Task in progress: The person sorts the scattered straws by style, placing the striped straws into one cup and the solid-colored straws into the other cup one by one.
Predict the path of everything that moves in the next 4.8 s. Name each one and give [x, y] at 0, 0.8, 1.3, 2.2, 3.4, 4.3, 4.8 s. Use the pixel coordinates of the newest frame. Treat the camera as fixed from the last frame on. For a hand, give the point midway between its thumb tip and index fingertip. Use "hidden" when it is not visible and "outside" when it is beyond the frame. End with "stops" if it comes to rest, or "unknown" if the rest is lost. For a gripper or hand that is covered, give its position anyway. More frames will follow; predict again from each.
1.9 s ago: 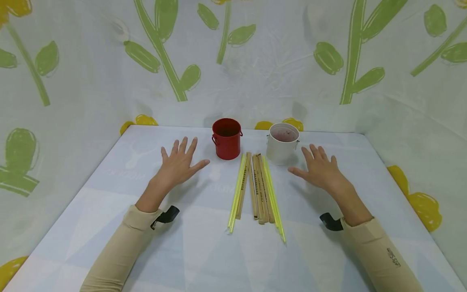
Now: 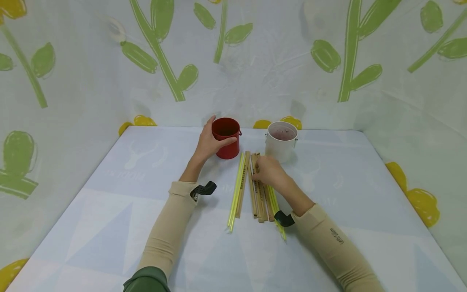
brown paper-wrapped straw: [258, 188] [258, 188] [258, 188] [259, 188] [260, 183] [260, 172] [258, 161]
right hand: [251, 177] [253, 179] [253, 178] [253, 179] [252, 169] [253, 158] [253, 149]

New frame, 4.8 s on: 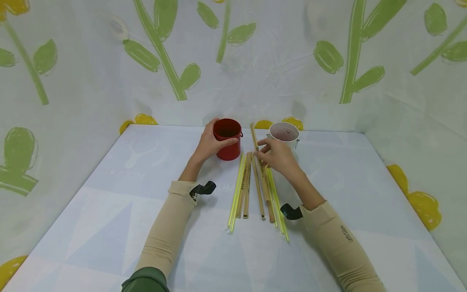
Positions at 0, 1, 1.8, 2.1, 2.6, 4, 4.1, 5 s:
brown paper-wrapped straw: [259, 161] [255, 141] [252, 133] [251, 124] [249, 100] [236, 105] [234, 108] [230, 117]
right hand: [254, 149] [252, 134] [250, 126] [247, 117] [247, 95] [234, 102] [233, 105] [229, 113]

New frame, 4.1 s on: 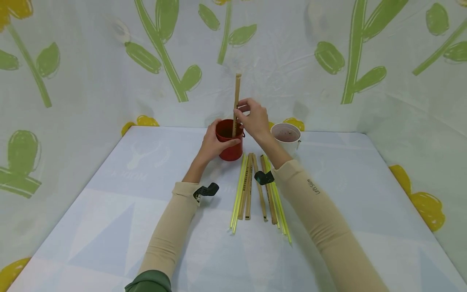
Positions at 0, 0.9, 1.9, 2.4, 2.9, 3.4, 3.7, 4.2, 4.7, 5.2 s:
brown paper-wrapped straw: [236, 109] [231, 118] stops
right hand: [234, 107] [230, 115] [237, 115] [241, 121] [247, 130] [250, 139] [246, 142] [246, 145] [248, 152] [249, 162]

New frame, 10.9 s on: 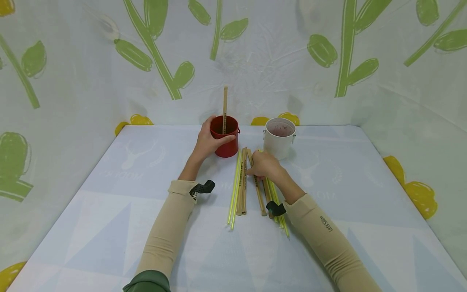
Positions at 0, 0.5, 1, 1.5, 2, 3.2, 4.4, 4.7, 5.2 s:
brown paper-wrapped straw: [257, 182] [258, 182] [257, 179] [257, 175] [257, 171] [257, 158] [247, 124] [245, 114] [238, 97]
right hand: [249, 172] [249, 172] [248, 168] [247, 164] [249, 159] [251, 144] [244, 118] [241, 109] [235, 95]

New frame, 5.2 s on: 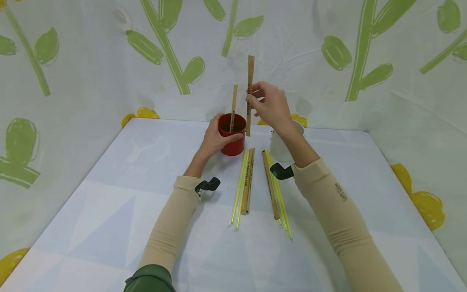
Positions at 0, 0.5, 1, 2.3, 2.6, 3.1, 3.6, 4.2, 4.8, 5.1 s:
brown paper-wrapped straw: [250, 96] [247, 88] [245, 97] [238, 114] [238, 115] [227, 114] stops
right hand: [246, 94] [243, 86] [241, 95] [236, 114] [235, 115] [236, 113] [238, 118] [244, 124] [250, 137] [250, 140]

